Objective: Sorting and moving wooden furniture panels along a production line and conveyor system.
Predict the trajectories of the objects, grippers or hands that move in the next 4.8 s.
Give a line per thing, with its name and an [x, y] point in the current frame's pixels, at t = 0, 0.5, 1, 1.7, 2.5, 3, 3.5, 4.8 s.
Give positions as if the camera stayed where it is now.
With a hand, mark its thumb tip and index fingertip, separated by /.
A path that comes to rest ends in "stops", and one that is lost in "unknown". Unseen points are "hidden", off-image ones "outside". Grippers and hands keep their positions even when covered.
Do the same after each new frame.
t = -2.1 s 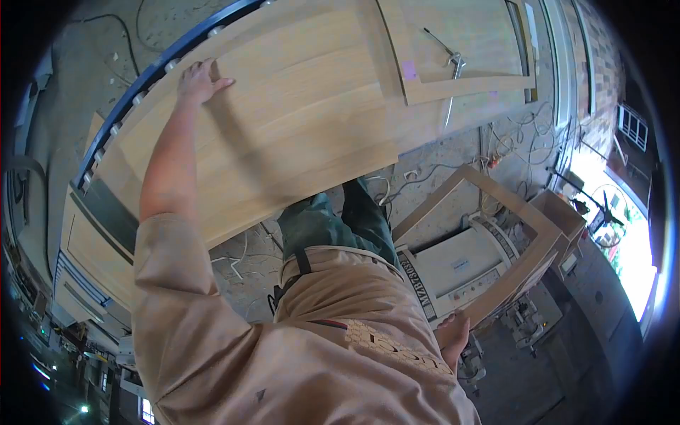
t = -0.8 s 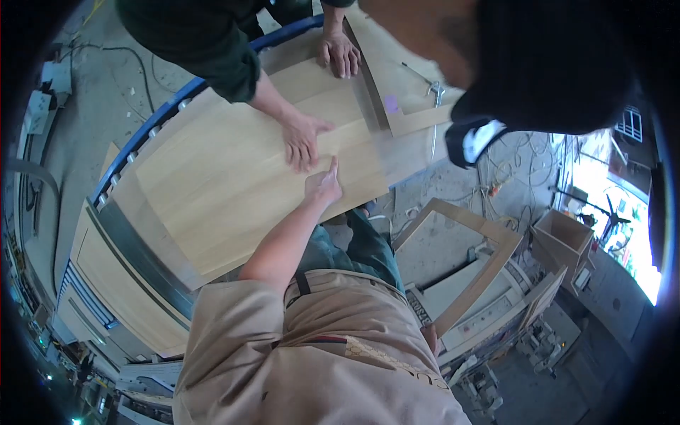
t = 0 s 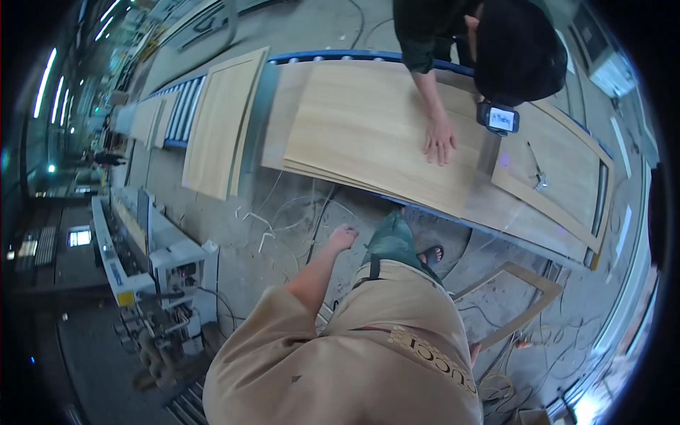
open rectangular wooden frame: [494, 313] [501, 302] [494, 304] [492, 304] [490, 293] [491, 295] [491, 290] [491, 288]
left hand: [358, 232]/[355, 230] [350, 244]/[349, 244] [355, 241]/[352, 239] [354, 244]/[353, 243] stops
right hand: [475, 346]/[468, 346] [487, 328]/[479, 328] [482, 331]/[473, 330] [480, 330]/[471, 329] [477, 326]/[468, 325] stops

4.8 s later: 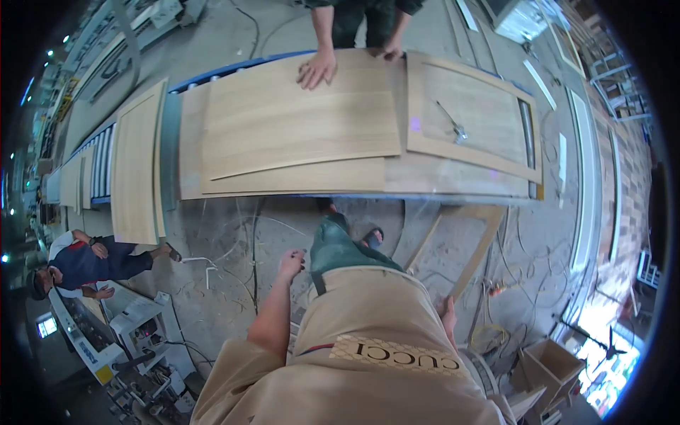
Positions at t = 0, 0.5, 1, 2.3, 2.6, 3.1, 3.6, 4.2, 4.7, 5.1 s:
open rectangular wooden frame: [452, 255] [456, 253] [454, 254] [454, 256] [452, 256] [453, 259] [453, 259] [467, 273] [474, 253] [476, 242]
left hand: [303, 250]/[302, 252] [306, 248]/[305, 248] [303, 249]/[302, 249] [307, 249]/[307, 250] [310, 248]/[309, 247] [324, 252]/[325, 244] [238, 344]/[256, 298] [237, 231]/[261, 191] [316, 243]/[324, 197] [451, 134]/[456, 95]
right hand: [452, 293]/[443, 298] [458, 292]/[447, 295] [453, 292]/[442, 295] [455, 298]/[445, 299] [453, 298]/[443, 301] [452, 299]/[441, 301] [457, 296]/[446, 297] [465, 306]/[453, 304] [478, 280]/[466, 281] [473, 276]/[462, 278]

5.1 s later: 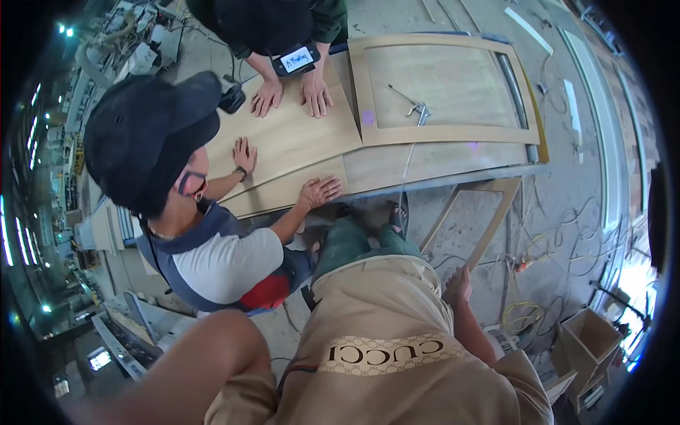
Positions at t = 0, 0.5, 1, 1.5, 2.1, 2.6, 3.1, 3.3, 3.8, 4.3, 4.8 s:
open rectangular wooden frame: [467, 228] [460, 248] [457, 267] [459, 269] [458, 270] [455, 265] [453, 259] [451, 255] [451, 257] [449, 253] [459, 244]
left hand: [203, 236]/[196, 201] [319, 144]/[307, 134] [323, 124]/[310, 111] [329, 124]/[313, 113] [335, 133]/[318, 122] [326, 121]/[310, 111] [334, 125]/[323, 110] [334, 115]/[319, 104] [338, 117]/[320, 107] [341, 126]/[323, 114] [360, 166]/[344, 151]
right hand: [467, 267]/[457, 269] [440, 296]/[442, 296] [440, 322]/[441, 321] [440, 326]/[439, 318] [443, 327]/[438, 318] [441, 324]/[435, 326] [437, 313]/[436, 312] [438, 301]/[430, 304] [436, 305]/[428, 308] [439, 302]/[431, 302] [455, 289]/[444, 291]

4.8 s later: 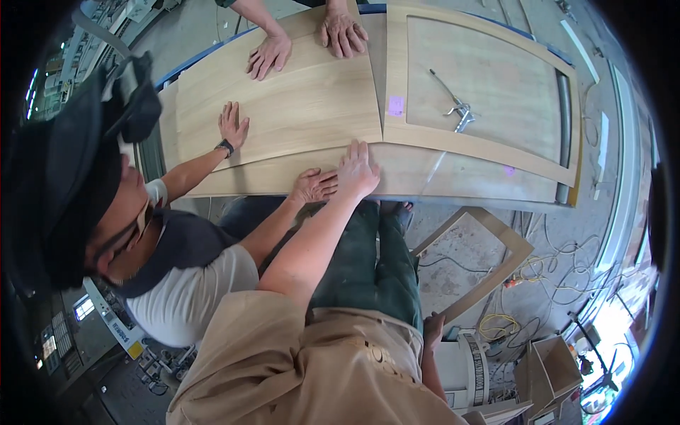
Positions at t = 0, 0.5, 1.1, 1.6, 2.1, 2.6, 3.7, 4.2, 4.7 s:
open rectangular wooden frame: [462, 268] [477, 268] [494, 263] [513, 300] [571, 331] [599, 247] [512, 147] [487, 121] [487, 121]
left hand: [376, 164]/[360, 141] [346, 224]/[339, 212] [322, 226]/[321, 222] [322, 218]/[323, 218] [329, 213]/[328, 211] [326, 228]/[324, 222] [348, 100]/[335, 84] [345, 103]/[332, 91] [345, 103]/[332, 94]
right hand: [446, 315]/[433, 311] [459, 305]/[453, 303] [483, 301]/[471, 299] [502, 316]/[493, 318] [571, 367]/[561, 367] unknown

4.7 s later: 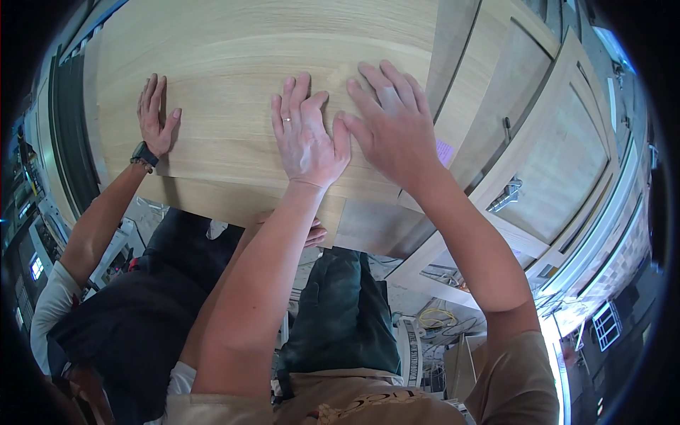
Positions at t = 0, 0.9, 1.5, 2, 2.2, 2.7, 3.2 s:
left hand: [343, 116]/[325, 93] [326, 122]/[307, 114] [189, 183]/[179, 190] [189, 177]/[177, 186] [188, 177]/[176, 187] [190, 177]/[176, 185] [227, 194]/[223, 202]
right hand: [358, 117]/[361, 83] [554, 155]/[567, 166] stops

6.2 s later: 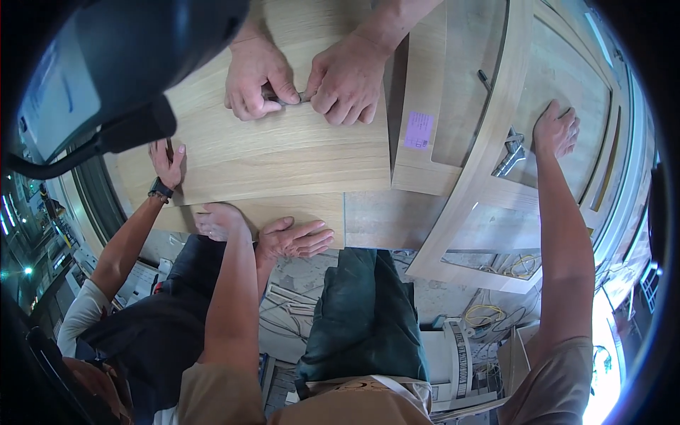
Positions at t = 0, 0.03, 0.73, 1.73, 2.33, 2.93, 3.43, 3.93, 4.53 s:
left hand: [309, 214]/[316, 233] [302, 210]/[310, 227] [281, 45]/[276, 42] [229, 135]/[208, 132] stops

